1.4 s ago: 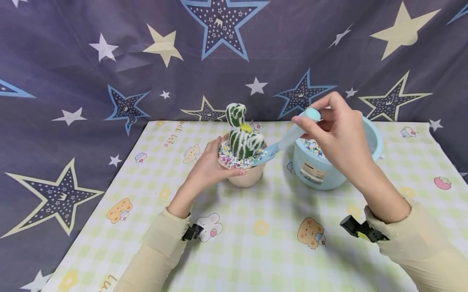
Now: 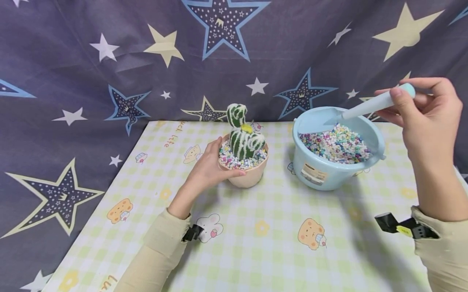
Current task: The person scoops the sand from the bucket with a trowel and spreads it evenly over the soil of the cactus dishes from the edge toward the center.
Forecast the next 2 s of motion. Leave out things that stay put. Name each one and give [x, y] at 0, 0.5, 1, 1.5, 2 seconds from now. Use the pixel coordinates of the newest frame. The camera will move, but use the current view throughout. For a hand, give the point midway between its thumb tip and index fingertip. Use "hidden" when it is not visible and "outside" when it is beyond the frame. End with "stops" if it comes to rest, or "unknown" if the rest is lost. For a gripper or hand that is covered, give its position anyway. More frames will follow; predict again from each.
light blue plastic trowel: [352, 113] [373, 114] [384, 115] [388, 108] hidden
right hand: [388, 86] [411, 85] [420, 76] [409, 72] unknown

